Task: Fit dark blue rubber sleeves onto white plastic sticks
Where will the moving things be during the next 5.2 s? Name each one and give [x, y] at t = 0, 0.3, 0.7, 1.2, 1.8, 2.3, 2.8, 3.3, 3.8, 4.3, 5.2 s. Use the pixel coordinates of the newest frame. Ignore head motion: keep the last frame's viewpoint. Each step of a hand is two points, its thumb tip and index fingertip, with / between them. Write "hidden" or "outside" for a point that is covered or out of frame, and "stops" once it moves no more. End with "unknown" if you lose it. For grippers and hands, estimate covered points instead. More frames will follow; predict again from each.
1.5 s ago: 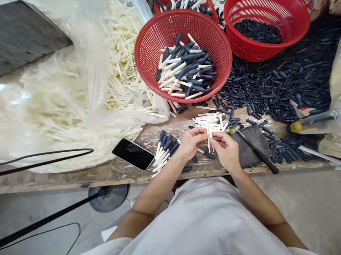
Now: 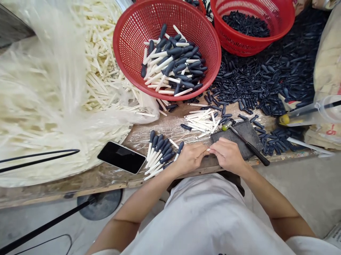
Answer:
small mallet with black handle: [247, 143] [247, 143] [247, 143] [247, 143] [247, 143] [247, 143] [247, 143] [247, 143] [247, 143] [247, 143] [255, 154]
white plastic stick: [208, 150] [202, 141] [201, 144] [199, 136] [200, 143] [179, 143] [182, 138] [169, 138] [179, 141] [197, 149] [213, 148]
dark blue sleeve piece: hidden hidden hidden [206, 132] [206, 140] [183, 140] [187, 134] [171, 129] [183, 128] [207, 142] [221, 143]
dark blue sleeve piece: [186, 127] [186, 127] [186, 127] [186, 127] [186, 127] [186, 127] [186, 127] [183, 127] [186, 134] [206, 145] hidden
left hand: [209, 152]/[210, 157] [203, 146]/[207, 141] [203, 146]/[205, 143] [205, 139]/[201, 133] [201, 144]/[204, 140] [183, 145]/[186, 140] [185, 141]/[189, 135] [176, 136]/[178, 136] [185, 143]/[184, 132] [204, 149]/[206, 143] [217, 148]/[215, 152]
right hand: [209, 149]/[211, 157] [223, 111]/[220, 113] [224, 99]/[222, 99] [208, 135]/[200, 131] [208, 137]/[209, 139] [187, 139]/[186, 144] [189, 136]/[188, 139] [184, 129]/[182, 127] [186, 134]/[189, 130] [209, 144]/[208, 138] [242, 147]/[239, 138]

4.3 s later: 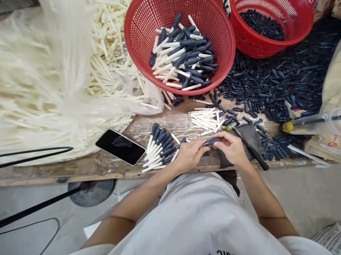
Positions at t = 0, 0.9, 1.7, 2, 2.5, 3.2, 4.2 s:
small mallet with black handle: [248, 146] [258, 159] [254, 166] [253, 165] [259, 158] [255, 143] [255, 143]
white plastic stick: [200, 147] [214, 148] [214, 145] [213, 147] [213, 147] hidden hidden
dark blue sleeve piece: [211, 141] [224, 143] [224, 141] [224, 142] [223, 143] hidden hidden
left hand: [207, 148]/[210, 142] [219, 148]/[216, 152] [220, 148]/[217, 151] [220, 147]/[217, 151] [216, 147]/[216, 152] [185, 137]/[187, 136] [199, 129]/[200, 130]
right hand: [213, 143]/[213, 137] [245, 149]/[242, 140] [235, 156]/[232, 147] [235, 155]/[233, 146] [246, 147]/[245, 139] [205, 128]/[206, 128] [209, 137]/[206, 137]

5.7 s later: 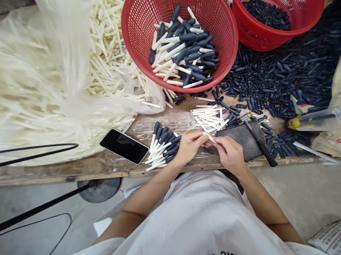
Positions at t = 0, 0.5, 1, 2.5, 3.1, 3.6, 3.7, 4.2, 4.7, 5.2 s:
small mallet with black handle: [258, 141] [258, 141] [258, 141] [258, 141] [258, 141] [258, 141] [258, 141] [258, 141] [258, 142] [262, 155]
white plastic stick: [209, 137] [215, 148] [209, 141] [196, 129] [205, 138] [209, 142] [211, 142] [214, 148] [214, 144] [216, 142]
dark blue sleeve piece: hidden hidden hidden [200, 119] [213, 135] [218, 140] [221, 139] [223, 148] [222, 140] [224, 139]
left hand: [210, 136]/[212, 138] [211, 148]/[212, 149] [208, 144]/[212, 139] [199, 133]/[199, 124] [211, 139]/[211, 132] [216, 142]/[216, 136] [216, 143]/[216, 138] [219, 150]/[221, 147] [214, 143]/[214, 150] [217, 142]/[216, 149]
right hand: [216, 144]/[211, 144] [220, 147]/[219, 153] [252, 94]/[248, 96] [221, 108]/[215, 107] [219, 137]/[216, 137] [224, 140]/[221, 140] [224, 140]/[223, 136] [226, 148]/[225, 145] [250, 136]/[249, 133] [248, 147]/[244, 136]

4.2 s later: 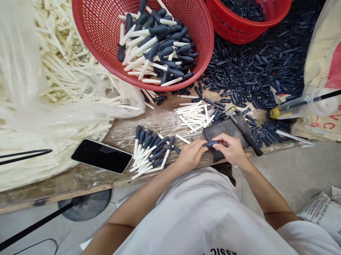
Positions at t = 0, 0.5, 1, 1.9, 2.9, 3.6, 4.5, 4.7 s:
small mallet with black handle: [245, 132] [243, 135] [247, 148] [247, 150] [239, 136] stops
white plastic stick: [201, 146] [202, 142] [203, 140] [205, 138] hidden hidden hidden hidden
dark blue sleeve piece: [210, 145] [210, 136] [212, 135] [212, 135] hidden hidden hidden hidden
white plastic stick: hidden hidden hidden hidden [173, 130] [188, 136] [195, 134] [194, 135]
left hand: [206, 147]/[208, 144] [202, 141]/[202, 148] [204, 140]/[204, 147] [205, 139]/[205, 146] [178, 127]/[179, 129] [190, 134]/[191, 131] [197, 134]/[199, 137] [195, 134]/[196, 140]
right hand: [213, 145]/[212, 142] [236, 130]/[235, 126] [234, 141]/[230, 131] [232, 141]/[229, 133] [184, 135]/[184, 137] [194, 135]/[199, 136] [197, 141]/[193, 135] [200, 141]/[193, 138]

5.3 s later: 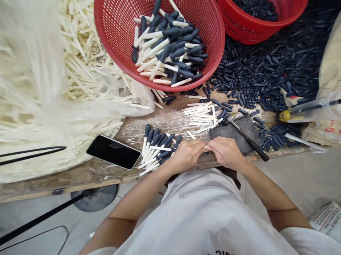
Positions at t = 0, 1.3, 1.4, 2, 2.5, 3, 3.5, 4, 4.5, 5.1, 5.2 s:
small mallet with black handle: [248, 138] [248, 138] [248, 138] [248, 138] [248, 138] [248, 138] [250, 139] [258, 152] [250, 156] [257, 154] [255, 155]
white plastic stick: [207, 147] [193, 134] [194, 135] [198, 138] [198, 136] [203, 143] [209, 145] [211, 141] [212, 141] [209, 143] [210, 143]
dark blue sleeve piece: hidden [208, 104] [205, 121] [207, 134] [206, 124] [214, 139] [218, 141] stops
left hand: [207, 148]/[208, 151] [198, 134]/[196, 131] [199, 135]/[197, 127] [202, 137]/[205, 135] [204, 139]/[205, 127] [210, 143]/[212, 140] [210, 147]/[212, 147] [210, 142]/[211, 148] [211, 143]/[211, 148] [209, 144]/[211, 144] [208, 144]/[210, 144]
right hand: [209, 146]/[211, 154] [216, 99]/[213, 99] [212, 119]/[208, 120] [222, 116]/[218, 117] [215, 131]/[211, 132] [216, 139]/[215, 136] [234, 134]/[235, 132] [242, 143]/[239, 133] [232, 148]/[229, 137] [243, 144]/[241, 134] [240, 146]/[238, 136]

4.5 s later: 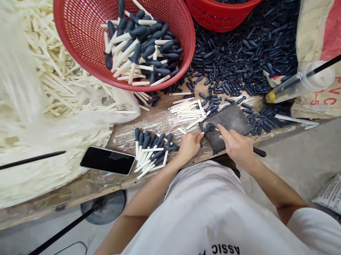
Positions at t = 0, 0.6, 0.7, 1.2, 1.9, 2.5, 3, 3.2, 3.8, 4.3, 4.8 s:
small mallet with black handle: [235, 140] [243, 138] [241, 139] [240, 119] stops
white plastic stick: [201, 135] [199, 137] [200, 137] [161, 145] hidden hidden hidden hidden hidden hidden hidden
dark blue sleeve piece: [209, 129] [207, 132] [208, 131] [172, 140] hidden hidden hidden hidden hidden hidden hidden
white plastic stick: hidden hidden hidden hidden [179, 140] [182, 130] [187, 132] [187, 132] [187, 132] [191, 136] [181, 131]
left hand: [200, 136]/[202, 141] [199, 138]/[202, 137] [199, 138]/[201, 138] [159, 147]/[165, 142] [181, 131]/[182, 135] [179, 127]/[179, 124] [185, 127]/[187, 126] [186, 128]/[187, 127] [184, 131]/[188, 131] [191, 137]/[195, 138] [186, 133]/[185, 127]
right hand: [219, 136]/[216, 127] [229, 131]/[227, 121] [228, 133]/[225, 125] [201, 121]/[199, 121] [187, 136]/[183, 138] [181, 126]/[184, 127] [186, 131]/[189, 128] [188, 132]/[188, 128] [194, 134]/[187, 133] [194, 131]/[195, 134] [203, 105]/[197, 101]

